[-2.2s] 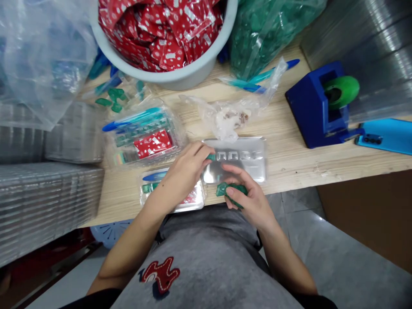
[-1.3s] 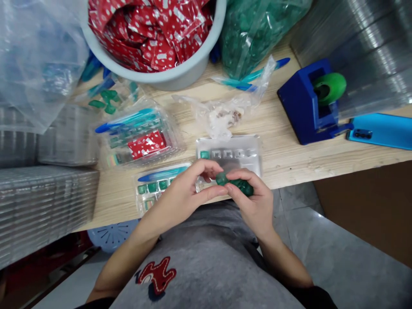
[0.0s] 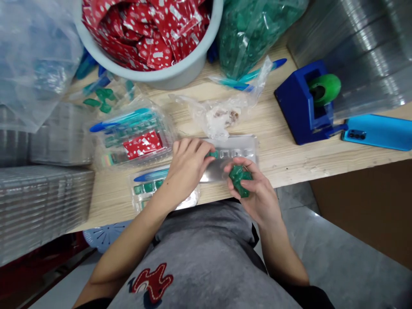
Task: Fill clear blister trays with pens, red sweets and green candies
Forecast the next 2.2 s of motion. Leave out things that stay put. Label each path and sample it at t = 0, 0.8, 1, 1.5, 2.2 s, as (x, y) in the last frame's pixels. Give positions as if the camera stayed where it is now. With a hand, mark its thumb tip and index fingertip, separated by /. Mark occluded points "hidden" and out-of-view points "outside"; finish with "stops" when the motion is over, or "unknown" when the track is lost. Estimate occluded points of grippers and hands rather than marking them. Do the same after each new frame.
green wrapped candy: hidden (219, 186) (217, 189) (221, 189) (226, 199)
handful of green candies: (241, 179) (240, 199) (240, 197) (239, 197) (245, 202)
left hand: (211, 157)/(212, 154) (210, 192)/(225, 176) (209, 195)/(227, 180) (211, 193)/(222, 186) (216, 196)/(214, 202)
right hand: (239, 181)/(235, 161) (228, 191)/(225, 175) (221, 198)/(224, 177) (218, 194)/(219, 185) (220, 205)/(224, 191)

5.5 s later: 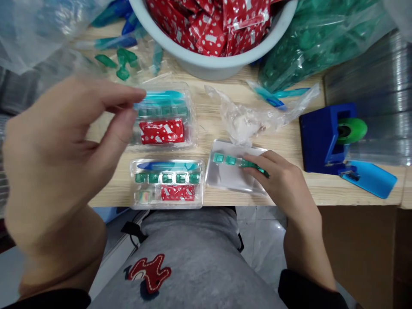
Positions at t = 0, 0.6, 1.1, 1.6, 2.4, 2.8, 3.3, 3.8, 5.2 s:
green wrapped candy: (245, 163) (261, 177) (256, 194) (249, 166) (249, 169) stops
green wrapped candy: hidden hidden hidden hidden (252, 198) (253, 198) (251, 201) (245, 198) (239, 195)
handful of green candies: (259, 169) (271, 189) (267, 206) (265, 174) (265, 205) (278, 210) (278, 218) (267, 213) (259, 212)
right hand: (248, 165)/(242, 160) (273, 177)/(253, 166) (268, 195)/(254, 182) (250, 168)/(248, 160) (234, 217)/(257, 157) (246, 204)/(255, 184) (244, 210)/(258, 192) (240, 199)/(255, 186) (237, 201)/(242, 205)

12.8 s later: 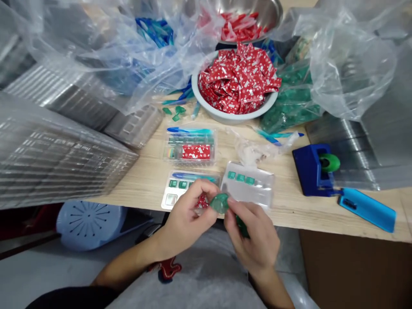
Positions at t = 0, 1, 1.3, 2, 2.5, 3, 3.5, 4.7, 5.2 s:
green wrapped candy: (220, 203) (233, 230) (226, 224) (237, 217) (263, 185) stops
green wrapped candy: hidden hidden hidden hidden hidden hidden (268, 195) (247, 201) (233, 204)
handful of green candies: (242, 227) hidden hidden (258, 235) (277, 195) (266, 192) (288, 206) (265, 212) (250, 218)
left hand: (217, 201)/(219, 201) (231, 227)/(238, 221) (221, 217)/(229, 213) (227, 212)/(238, 212) (220, 193)/(226, 192) (224, 196)/(229, 195) (227, 197)/(232, 198) (244, 208)/(247, 201) (226, 200)/(235, 200)
right hand: (230, 209)/(223, 202) (236, 239)/(236, 225) (234, 233)/(228, 229) (237, 225)/(236, 215) (266, 186)/(262, 183) (258, 185)/(254, 182) (273, 194)/(272, 192) (248, 203)/(248, 201) (241, 208)/(236, 211)

